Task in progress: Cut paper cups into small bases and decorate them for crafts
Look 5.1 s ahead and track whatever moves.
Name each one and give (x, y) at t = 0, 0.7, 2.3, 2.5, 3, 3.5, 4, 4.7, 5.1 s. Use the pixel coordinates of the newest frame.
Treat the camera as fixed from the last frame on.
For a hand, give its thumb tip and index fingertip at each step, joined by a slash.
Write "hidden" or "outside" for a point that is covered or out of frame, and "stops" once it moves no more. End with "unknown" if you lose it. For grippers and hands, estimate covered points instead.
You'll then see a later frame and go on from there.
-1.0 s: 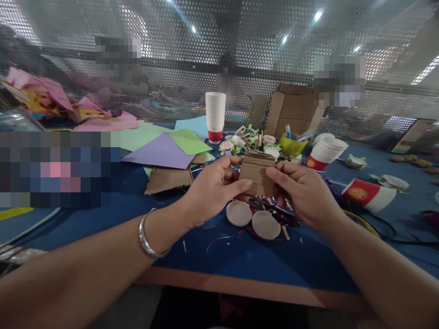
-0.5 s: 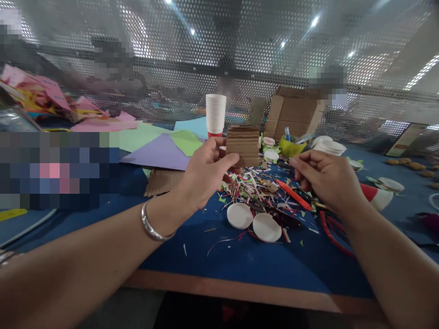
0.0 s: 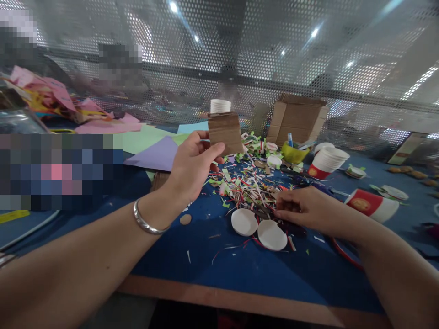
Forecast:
brown corrugated cardboard piece: (226, 133) (231, 140) (244, 156) (236, 147) (235, 145) (240, 149) (253, 159) (254, 162) (257, 163)
red and yellow scissors: (343, 249) (348, 236) hidden (284, 183) (274, 182) (281, 181) (287, 190) (285, 193) (289, 196)
left hand: (224, 145)/(217, 139) (229, 148)/(224, 148) (243, 167)/(239, 164) (234, 160)/(227, 159) (230, 154)/(226, 154) (235, 155)/(229, 159) (247, 165)/(238, 170) (249, 170)/(244, 168) (251, 172)/(248, 169)
right hand: (275, 209)/(282, 215) (336, 226)/(335, 226) unknown

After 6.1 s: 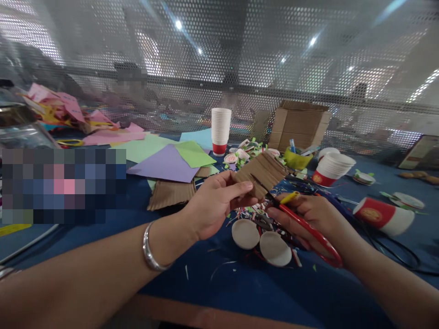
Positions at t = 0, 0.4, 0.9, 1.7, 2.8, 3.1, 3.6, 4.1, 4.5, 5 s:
brown corrugated cardboard piece: (261, 175) (263, 176) (265, 181) (272, 187) (273, 189) (270, 189) (268, 186) (265, 183) (257, 192) (244, 183)
red and yellow scissors: (295, 218) (294, 219) (293, 220) (297, 224) (296, 220) (291, 219) (289, 215) (286, 211) (286, 206) (292, 200)
left hand: (254, 183)/(252, 182) (255, 182)/(252, 186) (257, 186)/(255, 189) (264, 192)/(263, 195) (266, 194)/(265, 197) (265, 193)/(263, 198) (261, 191)/(263, 196) (255, 188)/(257, 191) (255, 185)/(256, 190) (254, 184)/(252, 188)
right hand: (262, 220)/(269, 220) (262, 218)/(263, 215) (261, 215)/(265, 219) (266, 223)/(277, 232) (264, 221)/(269, 227) (261, 220)/(270, 227) (260, 215)/(286, 232) (257, 207)/(284, 227) (257, 204)/(285, 224) (272, 190)/(287, 211)

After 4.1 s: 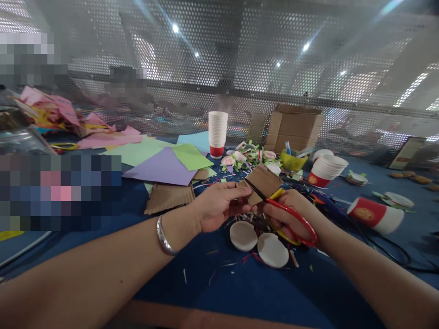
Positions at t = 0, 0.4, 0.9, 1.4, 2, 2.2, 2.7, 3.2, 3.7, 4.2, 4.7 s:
brown corrugated cardboard piece: (261, 186) (254, 194) (241, 185) (242, 182) (248, 177) (251, 178) (251, 183) (253, 184) (254, 187) (252, 189) (255, 194)
red and yellow scissors: (283, 212) (282, 207) (288, 202) (297, 199) (291, 211) (287, 214) (286, 216) (288, 216) (293, 218) (289, 219) (291, 222)
left hand: (252, 190)/(254, 193) (252, 188)/(253, 192) (251, 186)/(249, 190) (249, 190)/(245, 189) (249, 187)/(251, 186) (252, 189)/(251, 191) (254, 193)/(250, 193) (256, 195)/(255, 193) (251, 189)/(254, 196) (255, 194)/(252, 200) (255, 198)/(252, 203)
right hand: (254, 209)/(281, 228) (254, 206)/(282, 225) (269, 192)/(284, 212) (292, 193)/(275, 197) (264, 217)/(268, 214) (262, 224)/(273, 219) (259, 228)/(266, 219) (259, 224)/(271, 220) (259, 219)/(268, 220) (258, 222)/(268, 225) (258, 218)/(268, 228)

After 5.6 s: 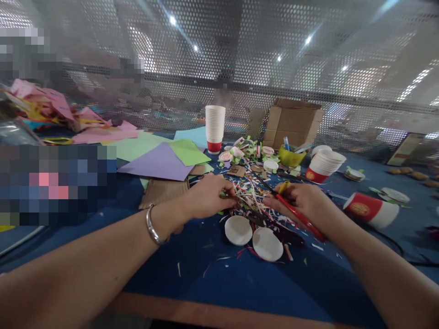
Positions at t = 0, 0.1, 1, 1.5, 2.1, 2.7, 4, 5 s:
brown corrugated cardboard piece: (227, 195) (227, 195) (250, 197) (244, 185) (243, 176) (245, 180) (250, 187) (245, 187)
red and yellow scissors: (291, 208) (290, 208) (287, 202) (283, 205) (284, 205) (284, 208) (290, 213) (285, 214)
left hand: (235, 202)/(234, 202) (233, 203)/(232, 202) (248, 190)/(245, 182) (252, 185)/(248, 186) (250, 178)/(245, 177) (252, 181)/(245, 182) (256, 185)/(248, 193) (262, 191)/(253, 200)
right hand: (261, 201)/(277, 208) (260, 201)/(278, 209) (254, 205)/(272, 217) (256, 212)/(264, 207) (271, 234)/(264, 210) (258, 226)/(271, 216) (257, 211)/(271, 219) (257, 223)/(264, 215)

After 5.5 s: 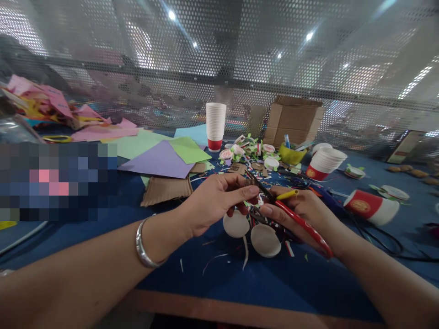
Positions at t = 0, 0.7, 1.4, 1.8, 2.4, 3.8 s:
brown corrugated cardboard piece: (250, 186) (246, 177) (249, 183) (248, 182) (242, 177) hidden
left hand: (264, 187)/(252, 198) (258, 180)/(247, 189) (265, 188)/(251, 195) (261, 187)/(247, 190) (254, 181)/(244, 185) (236, 201)/(231, 202)
right hand: (257, 211)/(275, 219) (258, 206)/(277, 210) (259, 210)/(277, 216) (257, 206)/(279, 217) (258, 205)/(279, 215) (257, 203)/(280, 210)

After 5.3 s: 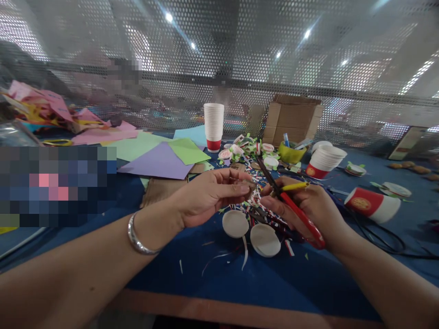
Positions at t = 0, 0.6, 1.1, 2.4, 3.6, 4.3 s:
red and yellow scissors: (291, 200) (283, 208) (281, 209) (282, 207) (285, 209) (284, 212)
small brown cardboard chip: (246, 186) (245, 177) (247, 184) (239, 177) (241, 172) (243, 176)
left hand: (253, 190)/(250, 182) (251, 177)/(240, 176) (254, 185)/(242, 184) (254, 177)/(243, 188) (253, 175)/(245, 184) (255, 181)/(248, 188)
right hand: (258, 204)/(264, 199) (256, 227)/(268, 209) (252, 221)/(263, 209) (254, 216)/(276, 214) (276, 253)/(268, 211) (275, 254)/(273, 215)

